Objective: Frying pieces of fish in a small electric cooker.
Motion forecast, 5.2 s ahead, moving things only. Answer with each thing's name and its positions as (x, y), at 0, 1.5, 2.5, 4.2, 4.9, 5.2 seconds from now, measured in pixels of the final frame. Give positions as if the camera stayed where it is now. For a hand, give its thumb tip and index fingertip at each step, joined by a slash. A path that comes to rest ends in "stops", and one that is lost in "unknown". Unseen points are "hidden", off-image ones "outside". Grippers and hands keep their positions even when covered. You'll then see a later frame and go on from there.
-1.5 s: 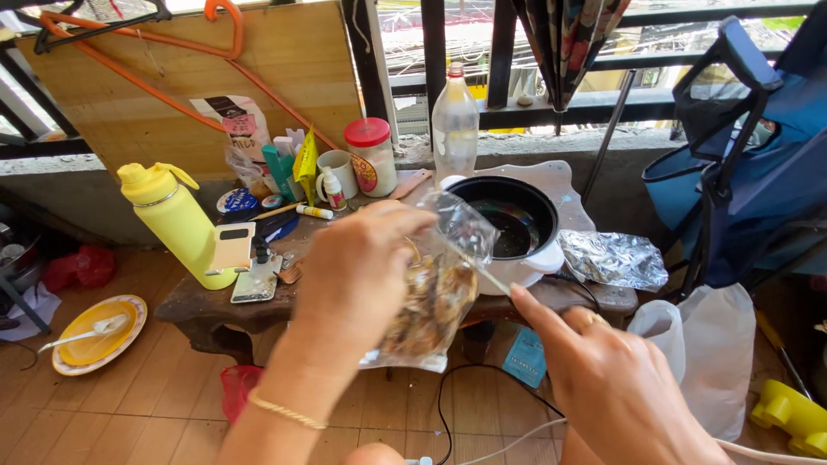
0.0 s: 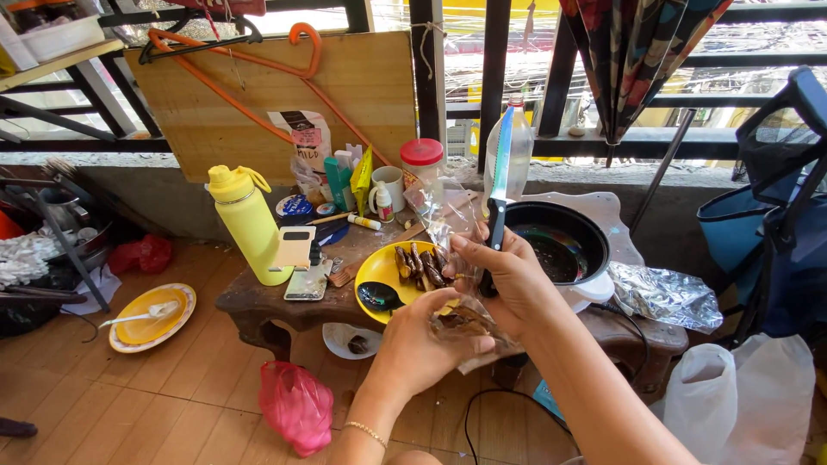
black-handled knife: (498, 200) (429, 300) (546, 268) (418, 285) stops
clear plastic bag of dried fish: (463, 307) (391, 371) (444, 320) (509, 289) (534, 289) (518, 277)
left hand: (491, 352)/(472, 301) (408, 373)/(406, 335) (343, 255)/(354, 252) (468, 279)/(478, 263) (497, 280)/(509, 270) (488, 272)/(493, 268)
right hand: (461, 240)/(479, 238) (416, 365)/(419, 326) (483, 310)/(512, 318) unknown

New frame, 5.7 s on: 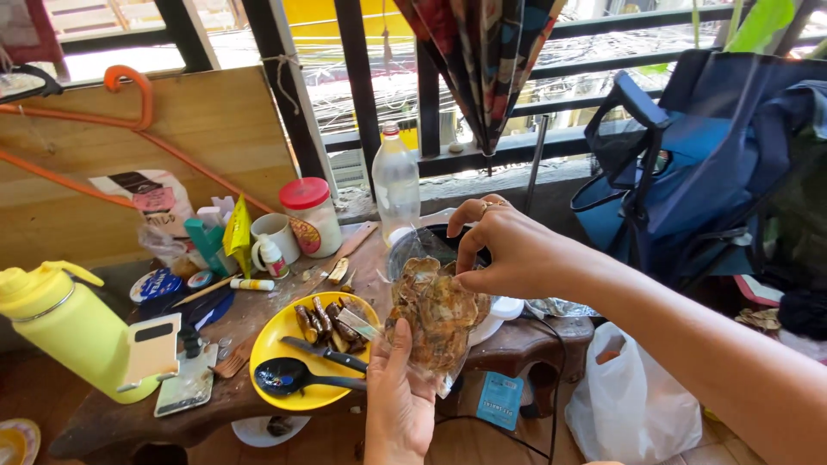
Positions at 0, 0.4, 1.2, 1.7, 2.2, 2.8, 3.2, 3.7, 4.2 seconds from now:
clear plastic bag of dried fish: (433, 314) (430, 309) (337, 317) (386, 308) (413, 311) (363, 323) (351, 318) (361, 320) (383, 314)
piece of dried fish: hidden (453, 267) (435, 267) (426, 265) stops
piece of dried fish: hidden hidden hidden hidden hidden (417, 211) (465, 266) (456, 274) (456, 274)
left hand: (400, 325)/(405, 310) (399, 323)/(403, 313) (314, 339)/(305, 322) (353, 332)/(345, 312) (376, 332)/(370, 310) (341, 337)/(340, 320) (325, 339)/(314, 319) (329, 337)/(318, 317) (355, 333)/(346, 307)
right hand: (464, 285)/(467, 279) (470, 249)/(478, 248) (446, 254)/(458, 250) (430, 205)/(433, 203) (407, 266)/(403, 250) (433, 193)/(441, 186) (473, 244)/(475, 242) (449, 225)/(451, 220) (429, 265)/(413, 255)

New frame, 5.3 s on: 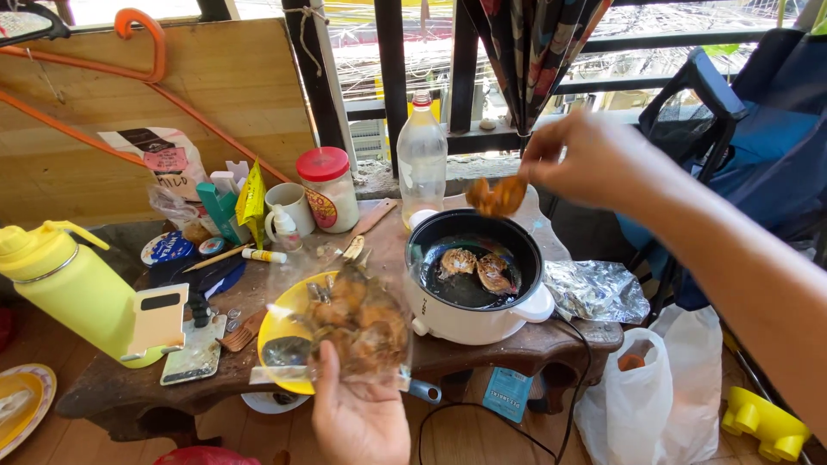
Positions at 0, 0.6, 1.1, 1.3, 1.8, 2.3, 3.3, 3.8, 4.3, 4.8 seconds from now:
clear plastic bag of dried fish: (349, 327) (352, 326) (417, 333) (422, 330) (374, 337) (372, 335) (346, 342) (157, 387) (334, 322) (550, 220)
piece of dried fish: (496, 195) (458, 291) stops
piece of dried fish: hidden hidden hidden hidden (489, 191) (467, 226) (445, 261) stops
left hand: (331, 348)/(330, 322) (328, 344)/(329, 308) (395, 342)/(383, 315) (401, 340)/(391, 314) (357, 340)/(353, 318) (350, 347)/(336, 321) (317, 357)/(319, 321) (141, 421)/(160, 367) (308, 357)/(285, 320) (285, 380)/(277, 377)
right hand: (521, 180)/(530, 176) (474, 256)/(475, 251) (454, 276)/(447, 260) (463, 269)/(467, 264) (521, 180)/(527, 169) (483, 268)/(484, 267) (484, 251)/(496, 256) (383, 392)/(381, 371) (400, 270)/(386, 260) (579, 203)/(572, 199)

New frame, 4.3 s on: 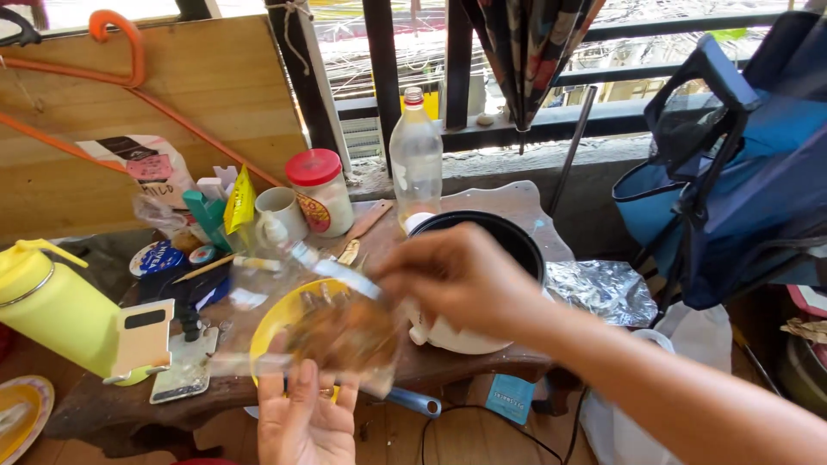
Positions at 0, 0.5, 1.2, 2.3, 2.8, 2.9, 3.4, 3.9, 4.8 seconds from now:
clear plastic bag of dried fish: (329, 333) (557, 216) (544, 212) stops
black serving spoon: (388, 394) (388, 394) (373, 378) (589, 237) (544, 235) (526, 244) (529, 277) (541, 255) (474, 231)
left hand: (302, 373)/(279, 333) (286, 387)/(278, 384) (381, 385)/(392, 387) (329, 341)/(328, 333) (302, 352)/(300, 344) (303, 354)/(300, 344) (312, 356)/(305, 344) (314, 356)/(307, 343) (371, 339)/(393, 336)
right hand: (395, 283)/(381, 271) (588, 197)/(581, 193) (588, 244)/(580, 232) (629, 280)/(597, 254) (596, 267)/(553, 253) (582, 273)/(537, 261) (613, 325)/(572, 292) (609, 289)/(593, 279) (522, 290)/(518, 264)

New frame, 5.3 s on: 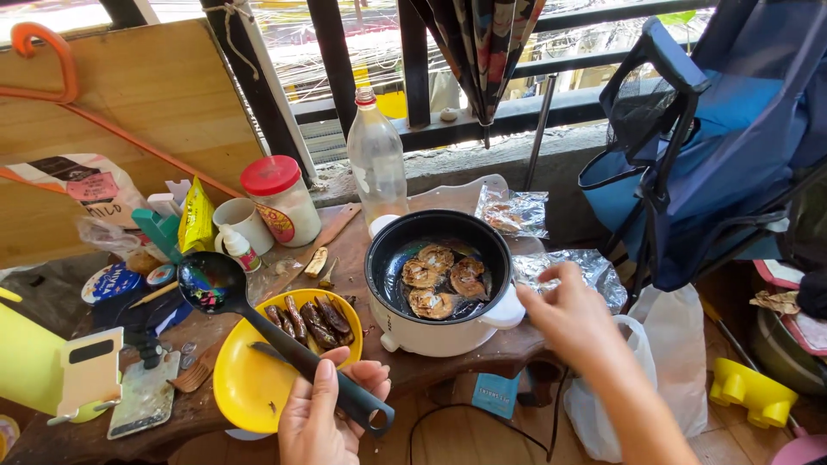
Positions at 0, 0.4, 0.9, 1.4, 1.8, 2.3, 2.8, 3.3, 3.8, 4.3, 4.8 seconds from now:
black serving spoon: (282, 342) (276, 341) (284, 329) (283, 329) (285, 327) (287, 326) (291, 325) (396, 302) (391, 304) (393, 301) (419, 280)
left hand: (323, 365)/(346, 353) (316, 369)/(338, 354) (327, 365)/(347, 352) (326, 362)/(346, 350) (327, 361)/(349, 351) (329, 361)/(350, 351) (332, 366)/(350, 353) (376, 344)/(372, 312) (355, 329)/(355, 334) (362, 323)/(362, 329) (387, 308)/(389, 313)
right hand: (511, 291)/(535, 284) (505, 306)/(506, 308) (502, 309)/(510, 303) (502, 315)/(508, 305) (504, 312)/(509, 304) stops

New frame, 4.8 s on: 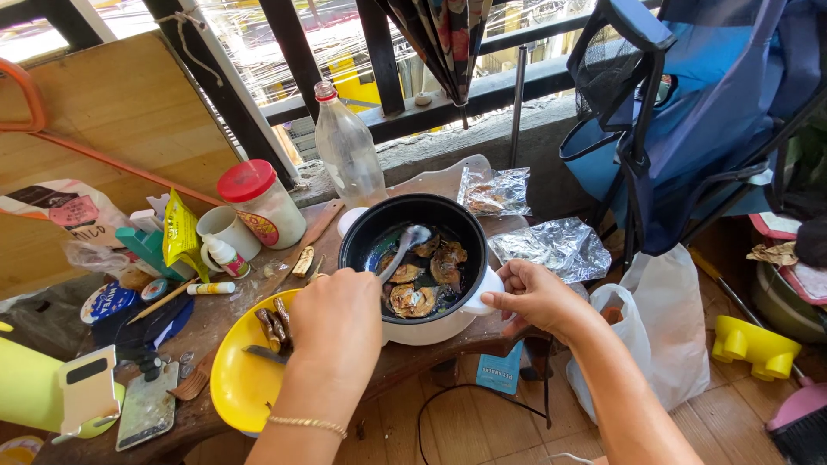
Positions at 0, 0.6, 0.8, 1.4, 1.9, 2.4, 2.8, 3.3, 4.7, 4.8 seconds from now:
black serving spoon: (385, 274) (379, 283) (382, 287) (372, 310) (362, 341) (259, 321) (270, 321) (262, 326) (251, 327) (250, 328)
left hand: (354, 305)/(358, 309) (349, 311)/(352, 318) (355, 312)/(358, 317) (343, 341)/(345, 342) (323, 370)/(328, 370) (276, 365)/(269, 355) (291, 370)/(280, 356) (291, 374)/(274, 360) (284, 369)/(264, 358) (283, 369)/(263, 357)

